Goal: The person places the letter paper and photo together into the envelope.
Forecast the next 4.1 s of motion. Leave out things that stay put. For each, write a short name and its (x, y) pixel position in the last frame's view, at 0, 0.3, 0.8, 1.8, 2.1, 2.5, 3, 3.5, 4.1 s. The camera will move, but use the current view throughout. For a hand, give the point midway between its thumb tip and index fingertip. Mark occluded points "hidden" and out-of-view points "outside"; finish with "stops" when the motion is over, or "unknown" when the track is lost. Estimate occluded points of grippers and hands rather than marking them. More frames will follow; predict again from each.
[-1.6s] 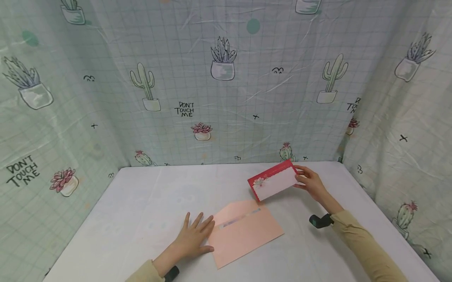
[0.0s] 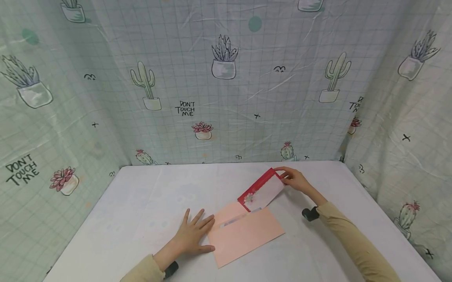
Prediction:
red and white card with flower: (261, 192) (259, 193) (254, 198) (246, 206) (241, 210) (238, 212) (238, 212) stops
right hand: (277, 175) (273, 175) (267, 180) (256, 188) (253, 193) (249, 196) (247, 197) (251, 198) (255, 202)

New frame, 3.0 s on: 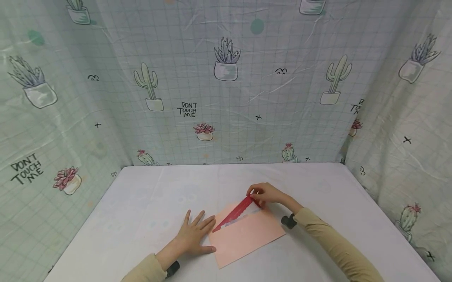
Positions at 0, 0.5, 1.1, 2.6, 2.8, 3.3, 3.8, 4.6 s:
right hand: (248, 197) (252, 199) (256, 203) (253, 214) (248, 217) (242, 220) (241, 222) unknown

